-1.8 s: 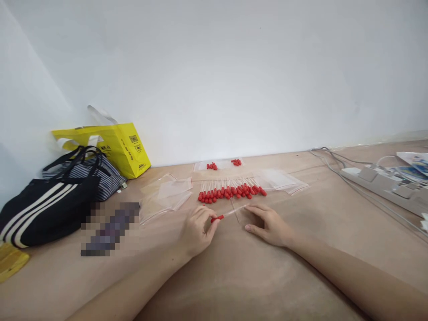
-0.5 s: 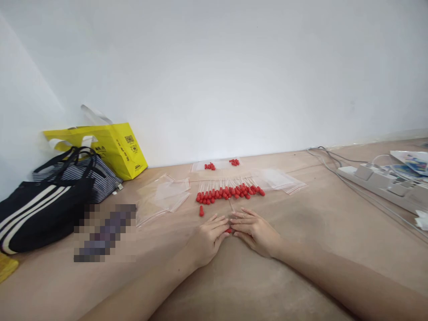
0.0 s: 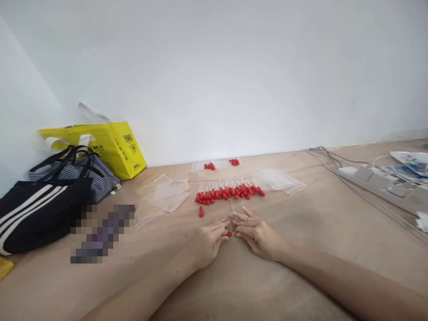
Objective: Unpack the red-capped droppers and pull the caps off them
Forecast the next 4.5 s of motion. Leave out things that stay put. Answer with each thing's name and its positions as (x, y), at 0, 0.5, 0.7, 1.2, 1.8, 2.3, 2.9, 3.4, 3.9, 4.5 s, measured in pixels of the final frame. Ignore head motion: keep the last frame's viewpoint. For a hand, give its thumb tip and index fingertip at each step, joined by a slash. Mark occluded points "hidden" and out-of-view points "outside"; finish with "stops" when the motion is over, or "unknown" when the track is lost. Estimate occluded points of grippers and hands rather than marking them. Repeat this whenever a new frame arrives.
red dropper cap: (228, 235) (228, 235) (227, 235) (214, 216) (212, 202) (212, 205) (211, 210) stops
clear dropper tube: (238, 235) (237, 234) (236, 233) (238, 208) (233, 205) (234, 211) stops
red dropper cap: hidden hidden hidden hidden hidden (223, 189) (220, 237) (226, 234) (229, 235) (230, 237)
left hand: (226, 236)/(231, 239) (224, 237)/(234, 232) (223, 237)/(232, 230) (219, 217)/(216, 214) (221, 200)/(215, 199) (225, 187)/(221, 191) (216, 238)/(215, 238) (226, 236)/(231, 233) (229, 239)/(234, 231) (229, 239)/(233, 238)
right hand: (240, 234)/(235, 240) (241, 235)/(235, 240) (242, 234)/(235, 239) (244, 211)/(240, 212) (235, 203)/(238, 205) (236, 202)/(238, 207) (250, 235)/(246, 219) (239, 240)/(232, 230) (240, 234)/(232, 234) (243, 234)/(236, 239)

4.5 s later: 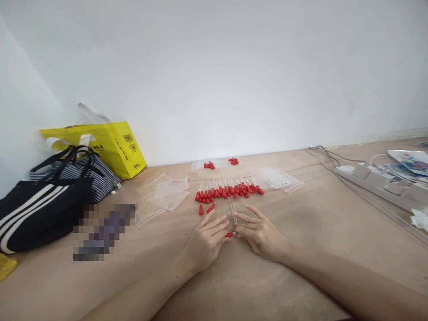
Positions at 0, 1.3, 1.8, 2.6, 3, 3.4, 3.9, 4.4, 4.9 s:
red dropper cap: (229, 235) (197, 206) (199, 206) hidden hidden (198, 209) stops
clear dropper tube: (238, 234) (239, 203) (237, 207) (236, 212) stops
red dropper cap: hidden hidden hidden (251, 189) (245, 187) (233, 215) (209, 225) (210, 226) (227, 235)
clear dropper tube: hidden hidden hidden hidden (239, 182) (223, 202) (210, 199) (228, 215) (236, 234)
left hand: (228, 236)/(232, 236) (199, 204)/(195, 206) (200, 209)/(199, 208) (198, 211)/(197, 207) (196, 210)/(196, 207) (224, 216)/(226, 225) (214, 213)/(212, 219) (218, 226)/(218, 226) (228, 237)/(231, 234)
right hand: (241, 232)/(235, 237) (249, 209)/(239, 202) (241, 211)/(234, 202) (245, 190)/(245, 186) (246, 188)/(243, 188) (240, 221)/(235, 221) (241, 243)/(239, 215) (247, 220)/(242, 209) (238, 239)/(230, 234)

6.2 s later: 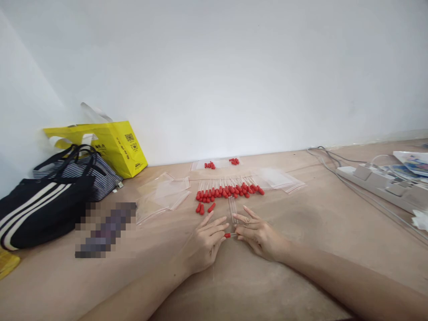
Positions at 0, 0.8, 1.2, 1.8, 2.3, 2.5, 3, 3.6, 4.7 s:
red dropper cap: (227, 235) (214, 224) (215, 208) (220, 206) stops
clear dropper tube: (237, 235) (242, 210) (239, 204) (236, 206) (239, 209) (239, 209) hidden hidden hidden
red dropper cap: hidden hidden hidden hidden (253, 187) (248, 186) (237, 198) (217, 219) (228, 227)
clear dropper tube: hidden hidden hidden hidden hidden hidden (230, 190) (233, 212) (238, 226)
left hand: (222, 237)/(230, 237) (212, 227)/(216, 220) (219, 207)/(215, 208) (235, 227)/(228, 218) (234, 227)/(227, 219) (233, 226)/(226, 219) (227, 215)/(229, 219) (220, 220)/(222, 218) (224, 228)/(230, 226)
right hand: (241, 236)/(237, 242) (250, 217)/(242, 209) (248, 208)/(242, 207) (237, 206)/(234, 205) (248, 187)/(247, 186) (245, 187)/(246, 187) (244, 201)/(240, 199) (246, 218)/(243, 210) (235, 227)/(232, 227)

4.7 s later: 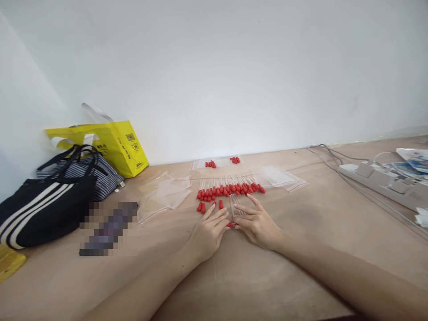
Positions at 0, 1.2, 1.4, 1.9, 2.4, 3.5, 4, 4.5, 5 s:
red dropper cap: (229, 226) (195, 207) (195, 204) (195, 208) stops
clear dropper tube: (239, 225) (245, 198) (245, 198) (240, 203) (242, 206) hidden hidden hidden hidden
red dropper cap: hidden hidden hidden hidden (200, 194) (229, 229) (232, 228) (233, 231) (230, 232)
clear dropper tube: hidden hidden hidden hidden (202, 184) (240, 228) (242, 228) (241, 231) (238, 231)
left hand: (225, 226)/(231, 224) (198, 208)/(198, 205) (199, 204)/(194, 205) (195, 201)/(194, 208) (201, 191)/(197, 199) (227, 231)/(229, 226) (229, 230)/(235, 226) (224, 231)/(233, 236) (218, 231)/(227, 236)
right hand: (236, 225)/(233, 225) (254, 208)/(244, 195) (256, 206)/(246, 199) (243, 204)/(239, 205) (248, 200)/(244, 203) (244, 228)/(236, 228) (243, 227)/(234, 228) (245, 228)/(238, 234) (248, 228)/(241, 233)

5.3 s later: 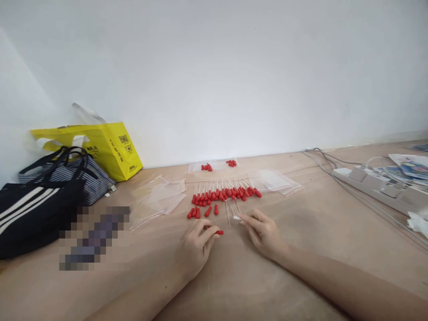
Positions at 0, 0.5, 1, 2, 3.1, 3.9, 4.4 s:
red dropper cap: (219, 233) (191, 211) (189, 207) hidden (185, 211) stops
clear dropper tube: (239, 218) (240, 206) (237, 209) hidden hidden hidden hidden
red dropper cap: hidden hidden hidden (204, 197) (225, 229) (226, 235) (216, 234)
left hand: (215, 234)/(218, 233) (192, 213)/(193, 205) (188, 206)/(187, 210) (211, 195)/(212, 193) (224, 234)/(230, 226) (219, 236)/(227, 239) (214, 234)/(219, 237)
right hand: (247, 223)/(237, 216) (247, 208)/(237, 207) (240, 208)/(236, 207) (243, 207)/(240, 204) (239, 229)/(227, 226) (238, 233)/(232, 236) (241, 229)/(235, 230)

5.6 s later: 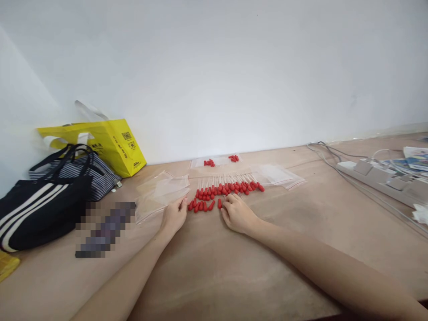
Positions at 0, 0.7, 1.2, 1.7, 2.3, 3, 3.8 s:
red dropper cap: hidden (198, 193) (190, 187) (227, 228) (230, 230) (232, 233) (229, 230)
clear dropper tube: hidden (201, 183) (200, 178) (242, 224) (239, 230) (240, 233) (238, 230)
left hand: (186, 199)/(189, 199) (202, 193)/(203, 191) (191, 189)/(192, 187) (221, 231)/(225, 231) (229, 232)/(236, 228) (229, 236)/(235, 233) (227, 231)/(232, 235)
right hand: (223, 209)/(224, 211) (256, 210)/(252, 209) (245, 210)/(241, 208) (249, 231)/(243, 216) (241, 233)/(232, 228) (236, 237)/(230, 239) (238, 232)/(234, 235)

